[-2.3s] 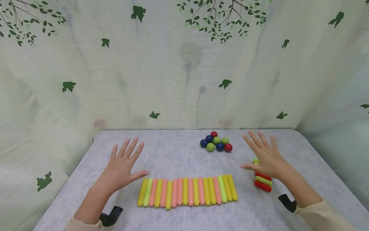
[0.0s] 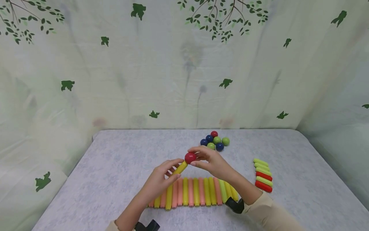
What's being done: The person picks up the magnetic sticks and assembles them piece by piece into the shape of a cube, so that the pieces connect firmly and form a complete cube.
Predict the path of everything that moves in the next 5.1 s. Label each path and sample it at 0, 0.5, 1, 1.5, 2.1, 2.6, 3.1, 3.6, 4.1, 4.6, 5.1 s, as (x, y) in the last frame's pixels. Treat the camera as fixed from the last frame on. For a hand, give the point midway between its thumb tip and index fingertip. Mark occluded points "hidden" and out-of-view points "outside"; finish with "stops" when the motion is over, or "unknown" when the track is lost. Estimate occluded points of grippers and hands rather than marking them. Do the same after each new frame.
long yellow magnetic stick: (178, 171) (175, 171) (173, 169) (173, 170) (177, 173) (177, 177) (173, 174) (169, 174) stops
red magnetic ball: (190, 158) (182, 154) (176, 150) (177, 151) (181, 154) (179, 157) (172, 154) (167, 154) (166, 154) (167, 154) (166, 157)
long yellow magnetic stick: (235, 192) (235, 192) (233, 188) (227, 170) (202, 156) (200, 158) (192, 153) (187, 152) stops
blue magnetic ball: (220, 146) (220, 146) (220, 146) (220, 146) (220, 146) (220, 146) (220, 146) (220, 146) (221, 147) (208, 150) (206, 151)
left hand: (177, 168) (172, 162) (169, 160) (170, 160) (174, 163) (176, 157) (174, 152) (170, 150) (169, 151) (169, 151) (170, 154)
right hand: (184, 158) (205, 161) (222, 182) (219, 169) (193, 156) (192, 159) (205, 143) (212, 146) (214, 146) (204, 149) (206, 154)

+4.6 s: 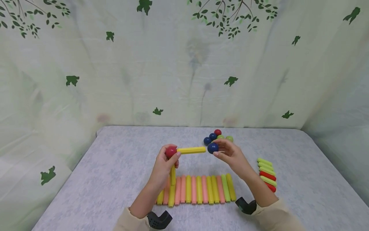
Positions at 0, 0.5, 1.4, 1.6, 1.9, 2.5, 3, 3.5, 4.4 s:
long yellow magnetic stick: (173, 173) (174, 174) (172, 173) (173, 173) (174, 174) (191, 167) (198, 166) (202, 167) (201, 162)
red magnetic ball: (171, 152) (171, 155) (168, 154) (169, 155) (169, 154) (177, 155) (182, 159) (186, 166) (186, 164)
blue magnetic ball: (213, 148) (211, 149) (208, 147) (209, 147) (209, 146) (207, 133) (193, 134) (187, 137) (184, 136)
long yellow magnetic stick: (231, 187) (231, 187) (233, 181) (227, 172) (217, 164) (219, 144) (209, 139) (203, 139) (201, 136)
left hand: (173, 149) (174, 152) (172, 151) (172, 151) (173, 151) (178, 152) (182, 156) (183, 147) (186, 135)
right hand: (208, 147) (210, 153) (223, 177) (218, 170) (209, 162) (210, 143) (200, 139) (194, 139) (207, 145)

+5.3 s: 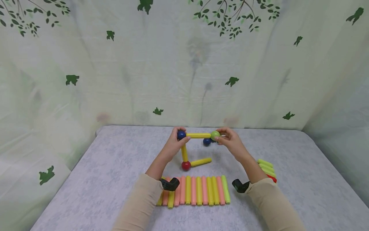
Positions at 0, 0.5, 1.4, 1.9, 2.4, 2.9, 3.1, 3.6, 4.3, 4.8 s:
long yellow magnetic stick: (198, 135) (195, 140) (198, 143) stops
green magnetic ball: (215, 135) (209, 144) stops
green magnetic ball: (230, 140) (230, 140) (228, 140) (230, 144) (218, 157) (216, 163) (216, 165) (215, 168) stops
long light green magnetic stick: (226, 189) (226, 189) (226, 189) (226, 189) (226, 189) (226, 189) (226, 189) (231, 181) (219, 158) (215, 153)
left hand: (182, 133) (176, 135) (183, 148) (193, 168) (193, 166) (193, 166) (193, 166) (191, 162) (185, 160) (186, 161)
right hand: (210, 134) (204, 144) (215, 140) (222, 143) (211, 155) (215, 165) (216, 178) (218, 173) (212, 153) (210, 148)

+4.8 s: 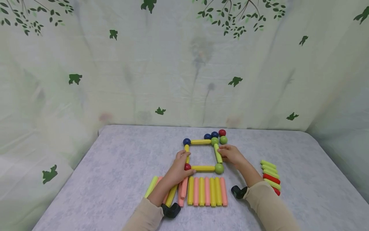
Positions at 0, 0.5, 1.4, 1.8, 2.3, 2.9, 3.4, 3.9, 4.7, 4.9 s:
long pink magnetic stick: (184, 187) (184, 187) (187, 186) (192, 176) (180, 157) (182, 148) (191, 145) (192, 145) (199, 145) (200, 144)
short red magnetic stick: (277, 191) (277, 191) (277, 191) (268, 189) (258, 181) (232, 162) (213, 157) stops
left hand: (188, 161) (185, 159) (184, 189) (188, 176) (179, 157) (180, 147) (186, 145) (187, 144) (191, 138) (190, 137)
right hand: (212, 149) (215, 149) (256, 183) (257, 191) (248, 181) (223, 162) (205, 155) stops

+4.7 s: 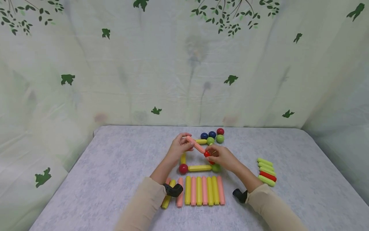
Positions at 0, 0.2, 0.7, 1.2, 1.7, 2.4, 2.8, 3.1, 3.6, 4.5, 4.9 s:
long light green magnetic stick: (148, 184) (148, 184) (148, 184) (148, 184) (148, 184) (148, 184) (146, 192) (143, 192) (165, 157) (182, 157) (182, 158)
green magnetic ball: (220, 139) (220, 139) (220, 139) (220, 139) (220, 139) (220, 139) (220, 141) (222, 140) (219, 135) (185, 145) (184, 146)
left hand: (187, 138) (186, 136) (184, 139) (178, 146) (179, 145) (158, 150) (150, 181) (146, 181) (161, 154) (180, 151) (181, 145)
right hand: (200, 155) (199, 154) (194, 146) (191, 149) (191, 150) (211, 137) (213, 140) (214, 139) (211, 133) (180, 144) (184, 145)

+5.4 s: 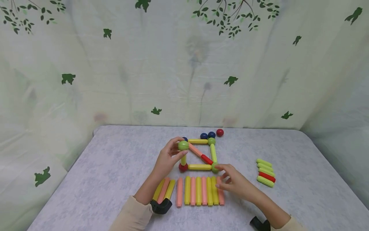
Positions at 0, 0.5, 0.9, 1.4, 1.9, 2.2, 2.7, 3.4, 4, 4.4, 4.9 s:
long pink magnetic stick: (220, 192) (223, 180) (210, 151) (202, 147) stops
red magnetic ball: (220, 133) (220, 133) (220, 133) (220, 133) (220, 133) (219, 133) (222, 129) (219, 145) stops
long yellow magnetic stick: (215, 191) (215, 191) (215, 191) (215, 191) (215, 191) (215, 191) (215, 191) (215, 191) (215, 191) (218, 183) (218, 159)
right hand: (209, 175) (217, 181) (204, 152) (196, 148) (215, 130) (213, 131) (215, 128) (214, 144) (206, 183) (208, 175) (211, 155)

